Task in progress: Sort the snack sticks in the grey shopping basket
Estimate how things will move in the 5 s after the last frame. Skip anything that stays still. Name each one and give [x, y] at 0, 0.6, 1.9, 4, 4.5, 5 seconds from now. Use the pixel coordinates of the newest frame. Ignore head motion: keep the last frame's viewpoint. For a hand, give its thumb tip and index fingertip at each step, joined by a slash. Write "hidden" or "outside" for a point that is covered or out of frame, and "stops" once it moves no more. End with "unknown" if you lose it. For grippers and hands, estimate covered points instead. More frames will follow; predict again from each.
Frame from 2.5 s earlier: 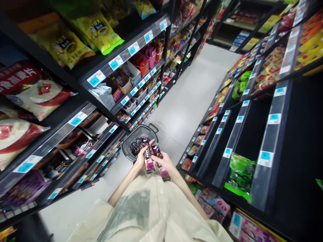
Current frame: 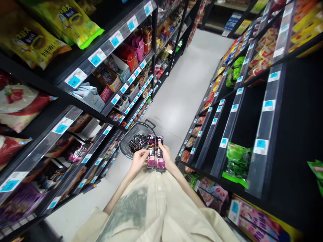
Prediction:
left hand: [151, 151]/[149, 156] [159, 159]/[153, 151] unknown
right hand: [158, 141]/[156, 147] [157, 143]/[156, 147] [155, 150]/[156, 148] [160, 141]/[159, 139] [158, 143]/[160, 139] [160, 142]/[160, 141]

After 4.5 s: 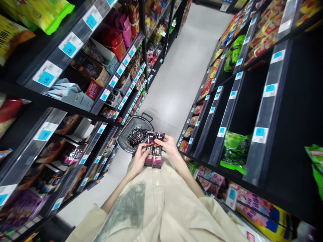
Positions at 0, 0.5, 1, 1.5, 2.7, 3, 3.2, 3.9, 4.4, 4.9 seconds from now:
black and purple snack stick: [150, 149] [148, 146] [145, 148] [148, 150] [146, 146] [140, 144] [140, 144] [143, 144] [148, 142] [154, 138]
left hand: [150, 149]/[147, 146] [152, 149]/[146, 144] [147, 147]/[152, 143] [149, 146]/[153, 145] [157, 156]/[150, 147] [152, 156]/[145, 147] [152, 157]/[144, 149] [153, 156]/[149, 148] [153, 140]/[156, 139] [160, 142]/[160, 142]
right hand: [154, 141]/[156, 136] [156, 140]/[157, 138] [159, 137]/[157, 138] [163, 133]/[162, 139] [160, 134]/[158, 133] [160, 134]/[158, 133] [161, 133]/[158, 133] [160, 138]/[160, 135] [163, 136]/[164, 134] [165, 135]/[164, 135]

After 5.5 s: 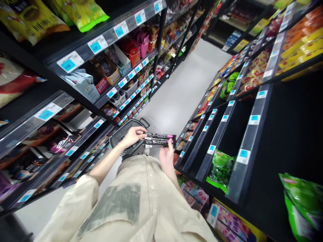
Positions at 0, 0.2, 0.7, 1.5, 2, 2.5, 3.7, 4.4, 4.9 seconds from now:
black and purple snack stick: [159, 136] [159, 136] [162, 135] [163, 133] [162, 133] [160, 133] [161, 132] [159, 133] [155, 145]
left hand: [148, 136]/[147, 133] [148, 137]/[146, 134] [150, 136]/[148, 133] [150, 126]/[151, 125] [147, 128]/[147, 123] [143, 127]/[147, 123] [150, 133]/[149, 127] [149, 133]/[147, 131] [157, 146]/[155, 144]
right hand: [170, 139]/[168, 137] [169, 138]/[167, 136] [170, 138]/[169, 136] [165, 138]/[167, 138] [167, 138]/[168, 138] [165, 138]/[167, 138] [167, 137]/[169, 135] [167, 136]/[166, 137] [158, 136]/[161, 138]

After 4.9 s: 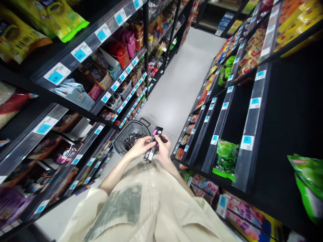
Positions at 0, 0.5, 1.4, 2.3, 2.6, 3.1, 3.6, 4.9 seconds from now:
black and purple snack stick: [153, 143] [143, 134] [142, 138] [133, 142] [121, 151] [62, 179] [54, 155] hidden
black and purple snack stick: [157, 146] [159, 152] [151, 149] [139, 152] [126, 163] [108, 197] [106, 193] [87, 179]
left hand: [155, 144]/[154, 143] [149, 134]/[145, 131] [143, 139]/[148, 136] [130, 153]/[129, 144] [122, 160]/[120, 151] [64, 183]/[62, 177] [49, 149]/[52, 152] [66, 185]/[73, 180]
right hand: [155, 135]/[158, 136] [153, 140]/[154, 140] [147, 140]/[147, 145] [132, 143]/[138, 146] [118, 154]/[124, 155] [103, 182]/[111, 179] [101, 194]/[108, 188] [97, 177]/[101, 176]

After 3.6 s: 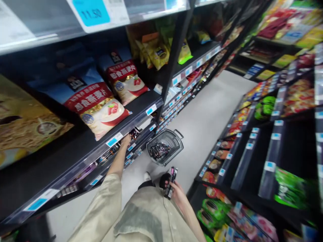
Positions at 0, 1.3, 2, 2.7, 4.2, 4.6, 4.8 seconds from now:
black and purple snack stick: [171, 183] [161, 162] [150, 165] [160, 166] [134, 133] [131, 132] hidden
left hand: [133, 128]/[133, 132] [148, 160]/[147, 159] [142, 165]/[141, 165] [151, 179]/[152, 178] [132, 134]/[128, 129] [134, 134]/[129, 130] [148, 142]/[146, 140]
right hand: [170, 181]/[170, 180] [171, 163]/[169, 164] [165, 166]/[163, 166] [165, 164]/[167, 166] [186, 172]/[184, 171] [196, 167]/[193, 167] [205, 164]/[202, 165]

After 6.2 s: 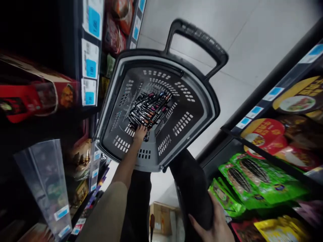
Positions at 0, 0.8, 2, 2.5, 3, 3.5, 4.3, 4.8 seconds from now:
left hand: [144, 133]/[148, 130] [145, 135]/[147, 136] unknown

